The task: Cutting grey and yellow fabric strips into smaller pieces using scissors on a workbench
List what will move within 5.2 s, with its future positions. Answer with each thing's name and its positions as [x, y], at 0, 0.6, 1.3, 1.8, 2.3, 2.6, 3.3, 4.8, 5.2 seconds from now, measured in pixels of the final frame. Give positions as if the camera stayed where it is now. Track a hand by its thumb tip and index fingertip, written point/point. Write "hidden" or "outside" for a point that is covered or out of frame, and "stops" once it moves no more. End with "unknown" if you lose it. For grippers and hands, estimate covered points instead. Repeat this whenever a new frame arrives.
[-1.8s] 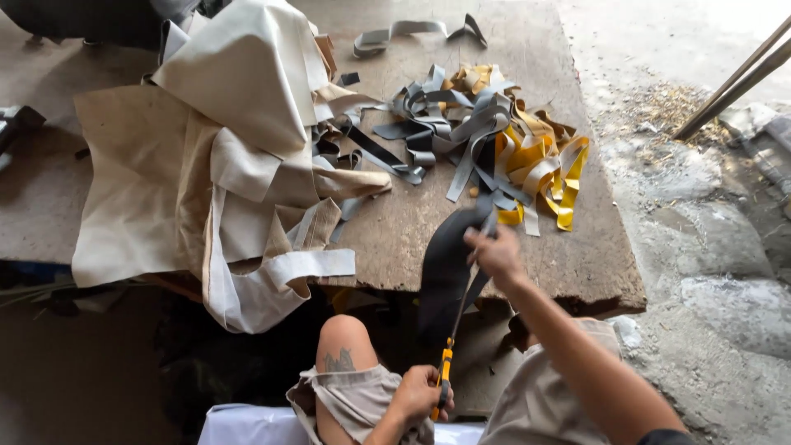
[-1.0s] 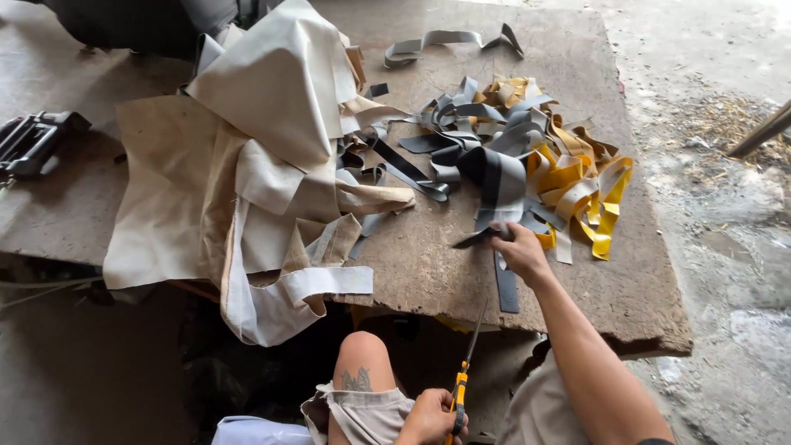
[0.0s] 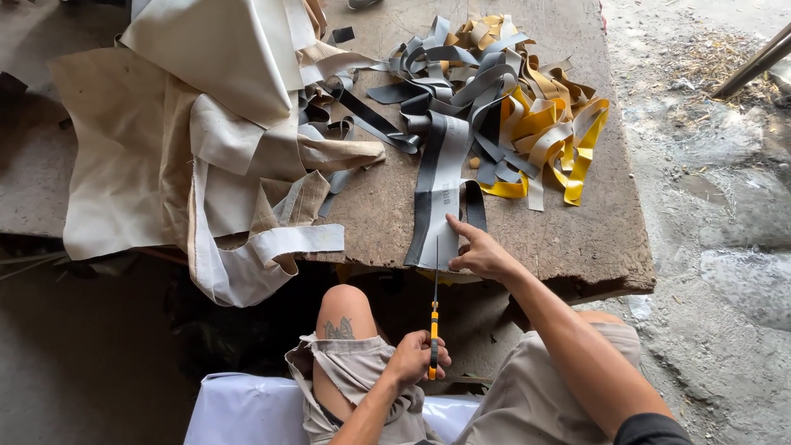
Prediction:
dark grey seamed fabric strip: [440, 192] [433, 198] [425, 204] [422, 208] [424, 208] [419, 218] [415, 228] [413, 245] [407, 256]
right hand: [451, 267]/[448, 214] [446, 270]/[440, 215] [433, 264]/[429, 209] [433, 261]/[432, 206] [433, 245]/[432, 214] [431, 263]/[428, 212] [430, 267]/[425, 215] [428, 259]/[424, 217] [427, 276]/[422, 217]

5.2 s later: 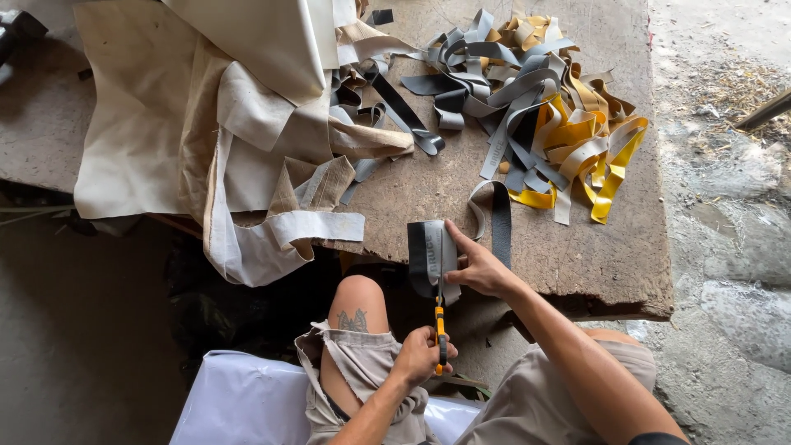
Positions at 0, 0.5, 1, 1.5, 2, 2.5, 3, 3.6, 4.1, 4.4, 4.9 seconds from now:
orange-handled scissors: [440, 315] [449, 320] [441, 310] [457, 325] [450, 319] [445, 317] stops
dark grey seamed fabric strip: [429, 256] [441, 254] [424, 270] [478, 186] [500, 133] [471, 213] [482, 204] [472, 211] stops
narrow grey fabric strip: hidden hidden [449, 261] [503, 246] [516, 93] [516, 117] stops
left hand: [454, 349]/[450, 343] [460, 355]/[457, 349] [453, 339]/[449, 339] [458, 361]/[454, 357] [451, 354]/[447, 351] [456, 354]/[450, 345] [455, 362]/[449, 352] [457, 359]/[445, 349] [451, 358]/[445, 352] [452, 356]/[444, 356] [456, 355]/[447, 360]
right hand: [447, 279]/[448, 218] [442, 255]/[460, 231] [424, 278]/[432, 271] [524, 150]/[530, 150] [567, 89]/[538, 83] [479, 247]/[477, 204] [478, 235]/[479, 201] [460, 273]/[468, 221] [457, 281]/[474, 220] stops

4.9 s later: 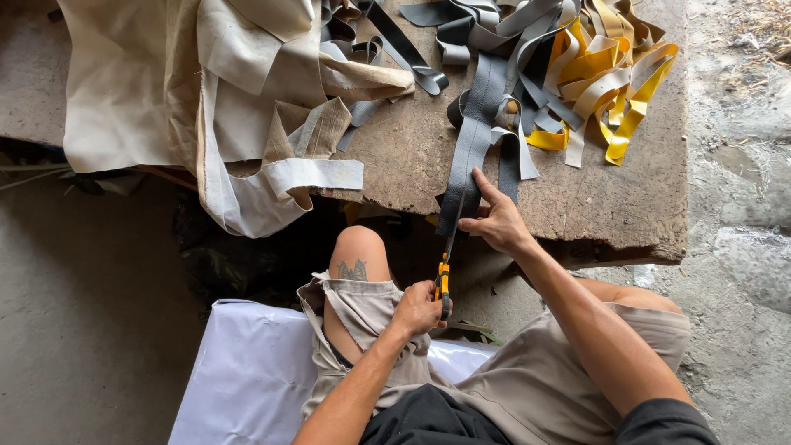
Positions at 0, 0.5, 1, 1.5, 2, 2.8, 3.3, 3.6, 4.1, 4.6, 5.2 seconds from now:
dark grey seamed fabric strip: [473, 148] [472, 151] [461, 157] [462, 166] [452, 174] [454, 177] [460, 179] [454, 182] [455, 182] [447, 186] [443, 185]
right hand: [456, 226]/[475, 168] [460, 217]/[473, 164] [449, 234]/[458, 176] [454, 225]/[469, 166] [447, 232]/[459, 176] [449, 228]/[457, 172] [458, 219]/[471, 165] [451, 229]/[463, 170] [455, 216]/[464, 170] [444, 235]/[459, 174] [441, 235]/[449, 177]

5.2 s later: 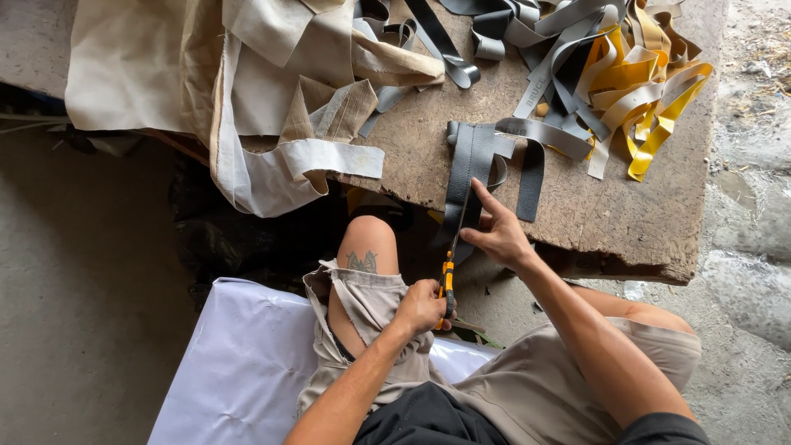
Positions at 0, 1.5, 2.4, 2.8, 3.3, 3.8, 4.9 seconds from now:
orange-handled scissors: [449, 267] [449, 266] [450, 267] [446, 264] [447, 256] [455, 231] [476, 224]
dark grey seamed fabric strip: [467, 183] [464, 192] [463, 190] [458, 196] [460, 185] [472, 169] [506, 184]
left hand: [458, 305]/[452, 306] [458, 300]/[447, 302] [461, 299]/[452, 303] [456, 296]/[446, 299] [462, 295]/[453, 293] [466, 274]/[459, 268] [477, 271]/[459, 261]
right hand: [459, 233]/[474, 175] [459, 225]/[482, 161] [464, 215]/[476, 169] [455, 224]/[476, 176] [463, 220]/[483, 176] [473, 206]/[499, 148] [495, 202]/[522, 156]

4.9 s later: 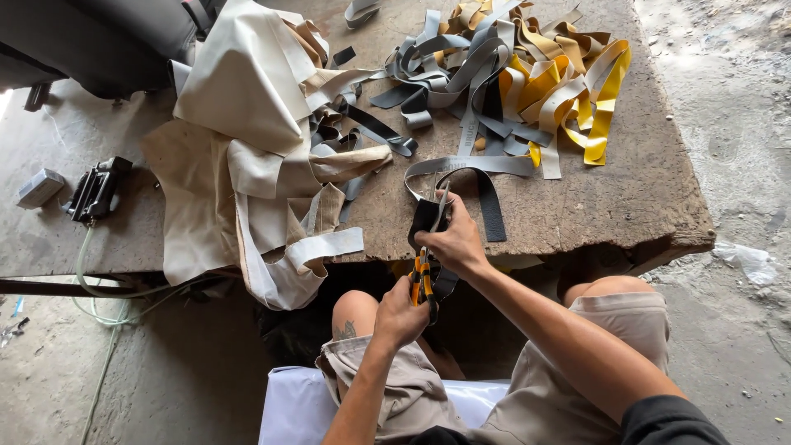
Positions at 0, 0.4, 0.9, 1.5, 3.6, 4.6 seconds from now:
orange-handled scissors: [423, 262] [423, 267] [419, 265] [414, 263] [401, 204] [398, 198]
long dark grey fabric strip: hidden hidden hidden hidden [504, 78] [509, 41]
left hand: [434, 302]/[424, 297] [429, 304]/[422, 304] [421, 300]/[418, 292] [410, 301]/[406, 295] [403, 228]/[399, 235] [400, 220]/[397, 227]
right hand: [419, 240]/[437, 195] [418, 244]/[431, 204] [416, 244]/[425, 212] [412, 247]/[421, 228] [488, 78]/[488, 77] [550, 60]/[558, 62]

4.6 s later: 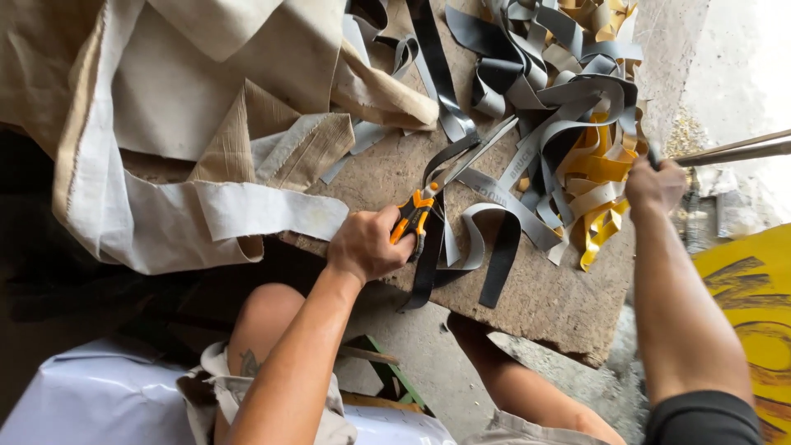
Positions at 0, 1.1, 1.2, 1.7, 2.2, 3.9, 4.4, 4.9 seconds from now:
orange-handled scissors: [420, 203] [415, 205] [415, 204] [414, 206] [415, 203] hidden hidden outside
dark grey seamed fabric strip: [429, 247] [429, 247] [431, 250] [435, 254] [535, 263] hidden hidden [397, 425]
narrow black and grey fabric strip: [506, 241] [506, 237] [529, 206] [531, 180] hidden hidden hidden hidden
long dark grey fabric strip: [624, 105] [503, 171] [495, 172] stops
right hand: [639, 163]/[637, 168] [516, 202]/[514, 189] [550, 165]/[553, 154] [425, 250]/[441, 247] [552, 268]/[534, 259] [461, 392]/[455, 382] [431, 341]/[429, 341] [442, 366]/[437, 364]

